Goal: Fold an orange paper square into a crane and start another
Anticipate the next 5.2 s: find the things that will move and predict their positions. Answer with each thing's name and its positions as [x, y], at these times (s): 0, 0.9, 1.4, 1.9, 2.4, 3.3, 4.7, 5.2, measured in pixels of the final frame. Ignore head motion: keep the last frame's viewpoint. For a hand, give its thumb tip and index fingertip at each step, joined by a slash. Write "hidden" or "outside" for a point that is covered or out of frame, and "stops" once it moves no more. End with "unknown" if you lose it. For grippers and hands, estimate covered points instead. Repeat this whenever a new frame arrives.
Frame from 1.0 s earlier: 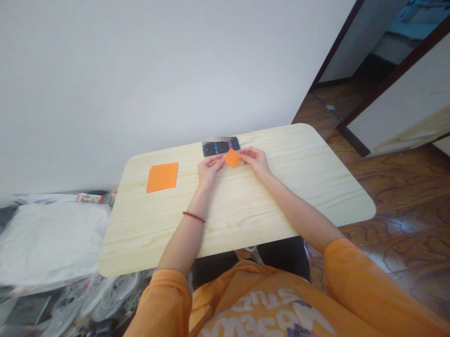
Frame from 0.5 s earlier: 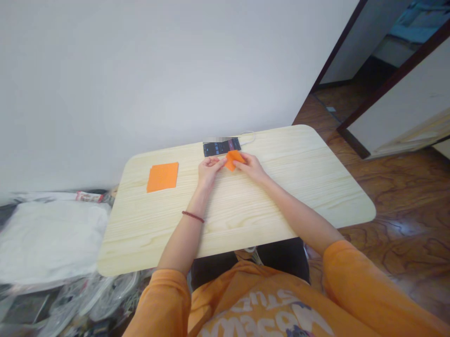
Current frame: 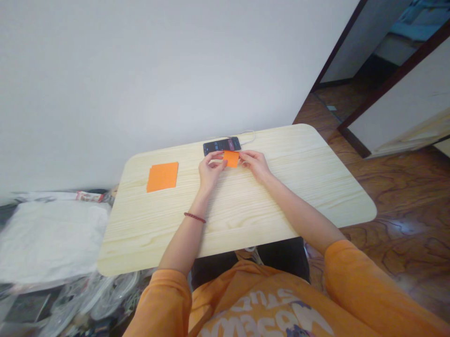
left hand: [228, 161]/[223, 153] [230, 163]/[231, 152] [239, 165]/[230, 153] [234, 163]/[232, 154] [236, 165]/[232, 154] [221, 154]/[223, 150] [217, 160]/[214, 149] [220, 162]/[226, 156]

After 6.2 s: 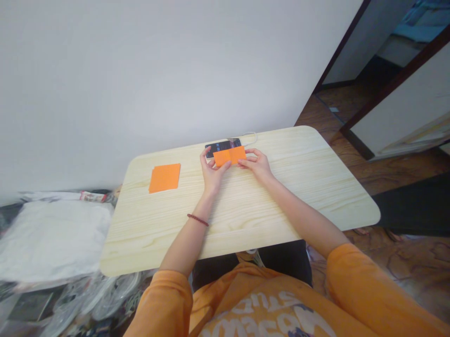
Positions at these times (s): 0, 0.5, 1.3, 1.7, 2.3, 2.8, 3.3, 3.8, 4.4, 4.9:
folded orange origami paper: [230, 156] [230, 154] [233, 154] [234, 155] [233, 157] [240, 149] [234, 156] [232, 159] [241, 156] [234, 162]
left hand: [232, 162]/[212, 148] [229, 160]/[207, 150] [232, 163]/[217, 153] [234, 164]/[220, 152] [233, 164]/[221, 152] [221, 160]/[209, 149] [223, 156]/[222, 158] [225, 159]/[223, 158] [235, 163]/[230, 158] [231, 164]/[231, 159]
right hand: [237, 161]/[244, 154] [237, 160]/[244, 154] [236, 163]/[243, 154] [238, 163]/[244, 153] [238, 160]/[239, 154] [244, 154]/[247, 150] [240, 159]/[241, 154] [239, 161]/[238, 156] [240, 163]/[236, 166] [238, 168]/[233, 169]

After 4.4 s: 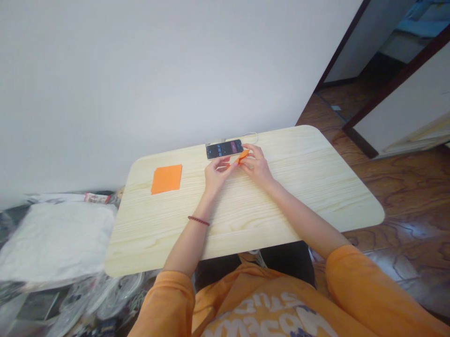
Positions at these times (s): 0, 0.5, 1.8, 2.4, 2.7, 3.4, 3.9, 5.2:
folded orange origami paper: [242, 156] [235, 162] stops
left hand: [236, 164]/[231, 158] [233, 164]/[232, 160] [237, 173]/[237, 167] [230, 165]/[225, 159] [228, 164]/[225, 161] [234, 167]/[232, 163] [236, 166]/[231, 160] [230, 161]/[227, 156]
right hand: [241, 164]/[237, 166] [239, 168]/[234, 170] [236, 169]/[242, 166] [237, 165]/[250, 164] [238, 164]/[243, 163] [239, 165]/[246, 164] [237, 166]/[245, 165] [236, 170]/[235, 159]

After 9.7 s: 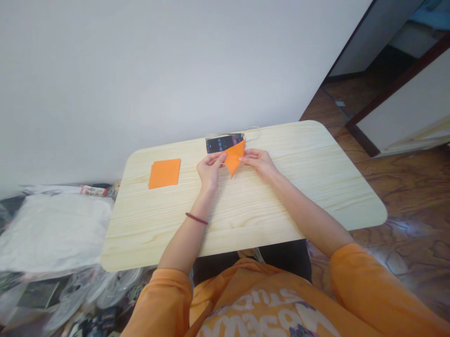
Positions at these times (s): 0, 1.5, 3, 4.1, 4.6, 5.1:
folded orange origami paper: [233, 157] [237, 161] [237, 159] [231, 152] [225, 149] [221, 148]
left hand: [226, 153]/[223, 154] [230, 158]/[224, 159] [230, 156]/[225, 158] [223, 153]/[220, 155] [217, 152]/[215, 154] [213, 152]/[212, 153]
right hand: [238, 160]/[240, 155] [255, 142]/[255, 146] [241, 149]/[245, 163] [232, 157]/[238, 172] [231, 158]/[240, 171] [236, 155]/[242, 167]

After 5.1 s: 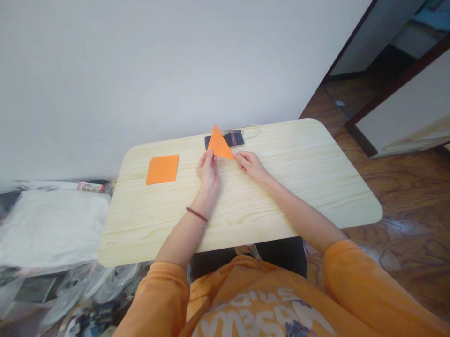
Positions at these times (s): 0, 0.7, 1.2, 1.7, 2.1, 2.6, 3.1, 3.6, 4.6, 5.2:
folded orange origami paper: [219, 145] [235, 154] [225, 160] [212, 155] [228, 159] [231, 163] [235, 162] [233, 153] [229, 159] [227, 163]
left hand: [211, 149]/[210, 150] [234, 156]/[229, 154] [225, 152]/[222, 153] [210, 146]/[208, 148] [228, 152]/[224, 151] [223, 153]/[222, 151] [223, 160]/[223, 159] [218, 152]/[216, 150] [225, 153]/[223, 150] [227, 159]/[223, 154]
right hand: [234, 152]/[241, 165] [239, 151]/[242, 154] [238, 158]/[240, 161] [243, 150]/[244, 153] [240, 149]/[241, 150] [236, 157]/[238, 156] [238, 155]/[239, 154] [244, 149]/[246, 148] [236, 157]/[234, 152] [236, 167]/[227, 158]

